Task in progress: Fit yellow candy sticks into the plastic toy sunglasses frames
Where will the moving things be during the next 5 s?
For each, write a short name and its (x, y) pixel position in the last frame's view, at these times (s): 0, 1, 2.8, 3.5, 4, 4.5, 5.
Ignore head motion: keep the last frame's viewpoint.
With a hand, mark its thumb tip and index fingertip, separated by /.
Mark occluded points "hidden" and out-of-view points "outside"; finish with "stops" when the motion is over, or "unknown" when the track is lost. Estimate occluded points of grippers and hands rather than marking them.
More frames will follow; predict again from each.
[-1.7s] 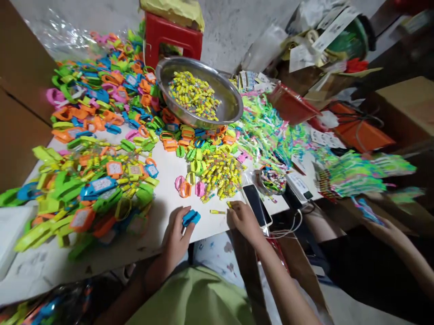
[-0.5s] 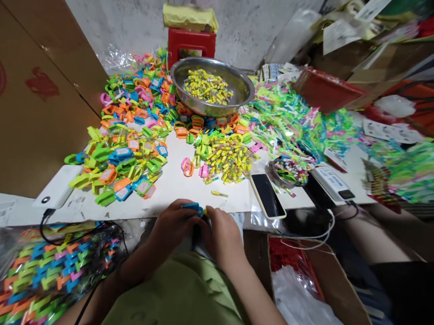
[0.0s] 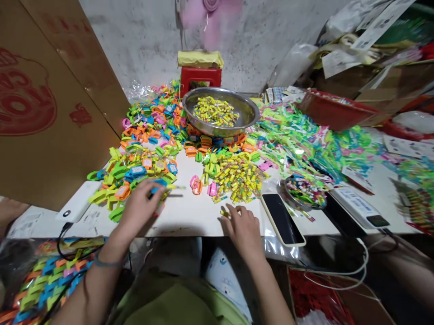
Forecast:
yellow candy stick: (224, 212) (209, 206) (184, 199) hidden hidden hidden hidden
orange plastic toy frame: (197, 187) (199, 205) (172, 201) hidden hidden hidden hidden
pink plastic toy frame: (194, 182) (194, 182) (194, 182) (205, 199) (200, 207) (199, 215) (192, 214)
yellow candy stick: hidden hidden hidden (218, 200) (216, 203) (208, 224) (203, 229)
left hand: (164, 190)/(164, 190) (198, 210)/(204, 198) (174, 193)/(168, 184) (208, 204)/(208, 195) (193, 211)/(198, 209) (190, 214)/(194, 204) (196, 221)/(191, 206)
right hand: (220, 218)/(223, 209) (200, 208)/(203, 200) (208, 225)/(215, 207) (225, 209)/(222, 199) (217, 205)/(216, 205) (199, 220)/(202, 225) (203, 231)/(200, 220)

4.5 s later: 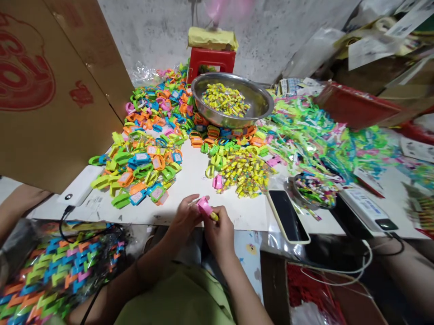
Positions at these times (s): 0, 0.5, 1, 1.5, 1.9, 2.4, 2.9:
pink plastic toy frame: (204, 207) (197, 205) (195, 210) (192, 219) (188, 221) hidden hidden
yellow candy stick: (214, 217) (209, 221) (210, 214) (207, 225) hidden hidden hidden
yellow candy stick: hidden hidden hidden hidden hidden (219, 191) (228, 199)
left hand: (197, 205)/(200, 195) (203, 213)/(198, 198) (200, 220)/(200, 204) (202, 223)/(199, 213) (197, 226)/(196, 214) (155, 153)/(148, 139) (223, 180)/(218, 183)
right hand: (205, 212)/(208, 217) (209, 224)/(207, 212) (213, 217)/(212, 215) (205, 224)/(206, 228) (201, 226)/(201, 234) (219, 193)/(220, 188) (233, 205)/(229, 200)

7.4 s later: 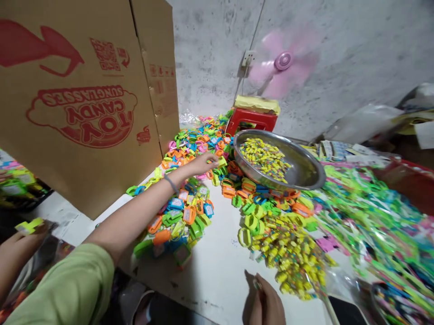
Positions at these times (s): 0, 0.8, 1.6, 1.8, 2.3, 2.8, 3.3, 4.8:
yellow plastic toy frame: (220, 162) (196, 272) (204, 290) (203, 300) (174, 195) hidden hidden hidden
yellow candy stick: (257, 284) (220, 293) (221, 299) (218, 321) hidden hidden hidden hidden
yellow plastic toy frame: (245, 237) (245, 237) (245, 237) (245, 237) (245, 237) (245, 236) (228, 283) outside
yellow candy stick: hidden hidden hidden hidden hidden hidden (251, 259) outside
left hand: (218, 164)/(218, 165) (200, 291)/(193, 256) (215, 307)/(213, 277) (216, 312)/(212, 282) (182, 203)/(178, 185) (243, 245)/(246, 245) (232, 283)/(228, 261) outside
right hand: (255, 295)/(255, 279) (222, 298)/(221, 288) (226, 316)/(224, 312) (219, 322)/outside (254, 268)/(254, 253) (251, 270)/(252, 259) (253, 268)/(251, 266) outside

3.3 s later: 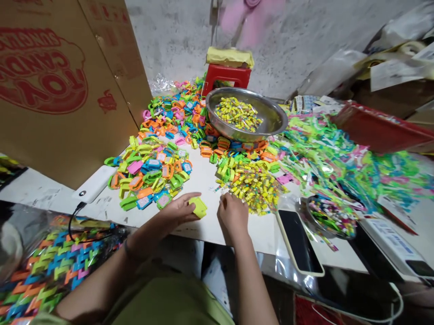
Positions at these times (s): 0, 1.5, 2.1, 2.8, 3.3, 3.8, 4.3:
yellow plastic toy frame: (198, 207) (191, 232) (149, 153) hidden hidden hidden hidden
yellow candy stick: (223, 196) (205, 236) hidden hidden hidden hidden hidden
yellow plastic toy frame: hidden hidden hidden (217, 176) (203, 225) (194, 221) (193, 226)
yellow candy stick: hidden hidden hidden (234, 214) (212, 230) (211, 229) (207, 230)
left hand: (197, 203)/(200, 196) (203, 239)/(198, 234) (157, 157)/(148, 144) (222, 179)/(222, 182) (204, 234)/(204, 228) (202, 231)/(199, 212) (202, 234)/(200, 218)
right hand: (224, 201)/(224, 201) (206, 243)/(205, 236) (213, 194)/(218, 194) (232, 216)/(229, 209) (208, 231)/(203, 222) (213, 231)/(210, 226) (207, 236)/(208, 235)

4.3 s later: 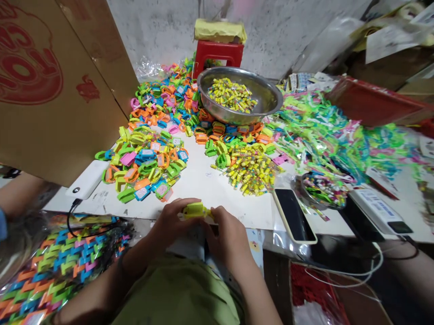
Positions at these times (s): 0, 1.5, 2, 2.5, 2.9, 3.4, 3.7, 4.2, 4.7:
bunch of orange and yellow toy frames: hidden hidden (215, 130) (220, 151) (221, 167) (217, 167) stops
green plastic toy frame: hidden hidden hidden hidden (210, 182) (193, 192) (199, 202) (201, 206) (199, 211)
yellow candy stick: hidden (225, 188) (224, 188) (224, 190) (233, 197) (214, 205) (213, 213) (221, 216) (212, 217)
left hand: (203, 217)/(200, 203) (183, 126)/(172, 116) (218, 129)/(213, 125) (220, 148)/(217, 145) (212, 164)/(216, 158) (200, 195)/(198, 180) (209, 209)/(200, 196) (208, 218)/(209, 202) (206, 216)/(203, 205)
right hand: (208, 219)/(209, 218) (227, 191)/(227, 187) (226, 192)/(224, 189) (227, 193)/(224, 189) (236, 199)/(231, 197) (211, 206)/(210, 201) (209, 214)/(209, 204) (222, 217)/(217, 213) (211, 220)/(212, 215)

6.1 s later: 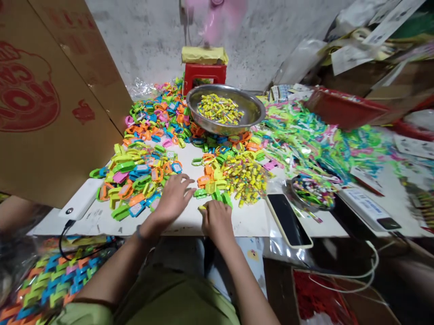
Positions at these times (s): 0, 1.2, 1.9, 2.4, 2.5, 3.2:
green plastic toy frame: (201, 193) (201, 219) (197, 228) (196, 228) (195, 228) (160, 185)
yellow candy stick: (202, 209) (222, 242) (214, 228) (210, 228) (209, 227) (176, 186)
left hand: (193, 187)/(193, 181) (208, 231)/(208, 213) (208, 238)/(209, 218) (207, 239)/(208, 223) (207, 241)/(206, 229) (172, 187)/(165, 176)
right hand: (203, 208)/(204, 210) (227, 240)/(224, 233) (221, 231)/(214, 226) (220, 233)/(214, 231) (216, 235)/(211, 231) (236, 212)/(234, 205)

